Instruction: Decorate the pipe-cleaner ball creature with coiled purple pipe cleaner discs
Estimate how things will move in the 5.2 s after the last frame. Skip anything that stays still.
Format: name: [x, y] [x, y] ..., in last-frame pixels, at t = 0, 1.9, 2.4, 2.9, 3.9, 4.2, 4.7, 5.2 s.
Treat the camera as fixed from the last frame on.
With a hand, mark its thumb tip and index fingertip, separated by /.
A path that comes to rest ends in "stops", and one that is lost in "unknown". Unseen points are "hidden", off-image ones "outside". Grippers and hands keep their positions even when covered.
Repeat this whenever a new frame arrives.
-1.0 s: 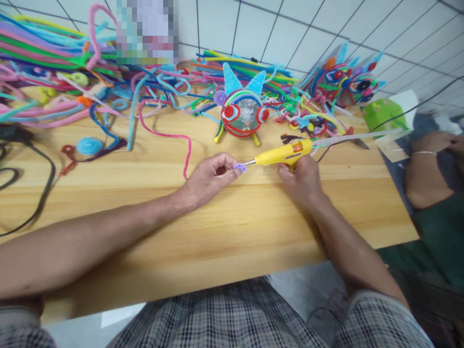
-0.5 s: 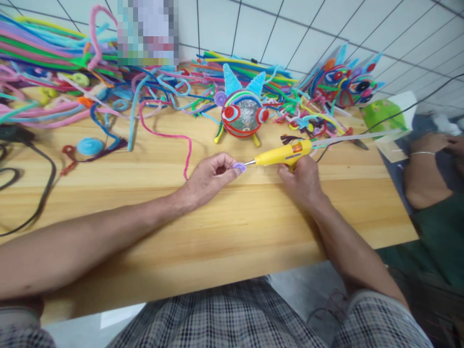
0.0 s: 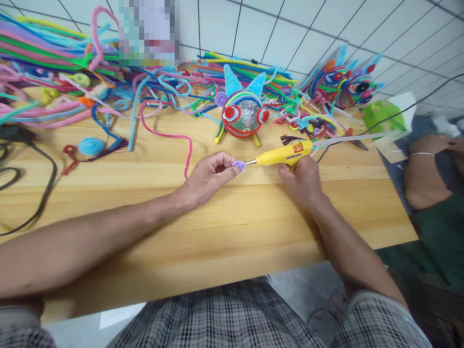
yellow hot glue gun: [289, 154] hidden [389, 168] [391, 169] [395, 170] stops
coiled purple pipe cleaner disc: [239, 165] [242, 171] [242, 171] [242, 167] [283, 122] [280, 89] [269, 100] [266, 100]
left hand: [247, 168]/[234, 171] [249, 173]/[236, 178] [251, 174]/[237, 177] [249, 170]/[238, 174] [241, 156]/[236, 160] [228, 125]/[210, 105] [243, 131]/[216, 83] [245, 131]/[227, 87]

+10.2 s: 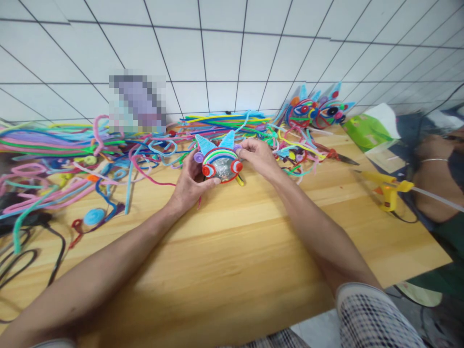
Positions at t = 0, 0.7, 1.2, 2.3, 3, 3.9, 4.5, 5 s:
right hand: [235, 150]/[236, 153] [235, 150]/[235, 152] [234, 149]/[235, 151] [230, 179]/[233, 165] [231, 179]/[233, 165] [230, 179]/[233, 162] [280, 144]/[284, 135] [230, 181]/[238, 164]

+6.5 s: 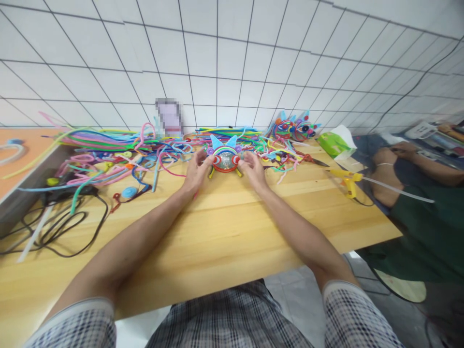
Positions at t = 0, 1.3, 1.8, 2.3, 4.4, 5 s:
right hand: [239, 160]/[244, 151] [193, 178]/[190, 191] [229, 204]/[228, 208] [227, 223]/[223, 221] [238, 201]/[236, 201] [273, 159]/[271, 162]

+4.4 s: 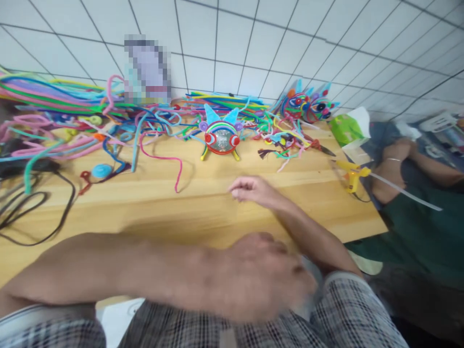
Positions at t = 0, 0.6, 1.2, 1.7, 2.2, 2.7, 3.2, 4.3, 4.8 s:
yellow hot glue gun: [354, 172] [354, 172] [354, 172] [354, 172] [354, 172] [354, 172] [354, 172] [356, 172] [360, 163]
dark purple tassel: [264, 153] [265, 152] [270, 187] [252, 195] [244, 201] [248, 200] [241, 203] [229, 207] [228, 205]
right hand: [234, 192]/[231, 190] [278, 142]/[276, 144] [273, 176]/[268, 177] [250, 197]/[242, 179] [243, 195]/[243, 172] [248, 183]/[248, 184] [250, 182]/[253, 186] [348, 179]/[367, 183] [342, 167]/[349, 169]

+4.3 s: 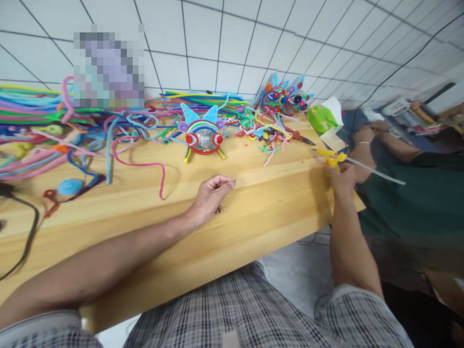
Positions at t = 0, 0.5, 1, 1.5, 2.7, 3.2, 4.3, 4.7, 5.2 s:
yellow hot glue gun: [333, 159] [335, 149] [272, 151] [264, 165] [265, 165] [291, 143] [330, 160] stops
dark purple tassel: [219, 208] [218, 205] [217, 201] [217, 200] [217, 201] [218, 202] [219, 183] hidden hidden
left hand: [235, 183]/[232, 186] [231, 178]/[229, 180] [228, 172]/[226, 175] [227, 172]/[223, 174] [227, 173]/[223, 175] [231, 175]/[228, 178] [235, 179]/[236, 186] [147, 114]/[151, 125] [23, 32]/[42, 50]
right hand: [326, 166]/[343, 167] [321, 155]/[327, 156] [255, 159]/[264, 158] [261, 172]/[260, 163] [260, 170]/[260, 162] [280, 154]/[281, 157] [324, 173]/[331, 172] [301, 168]/[303, 165] [249, 148]/[249, 141]

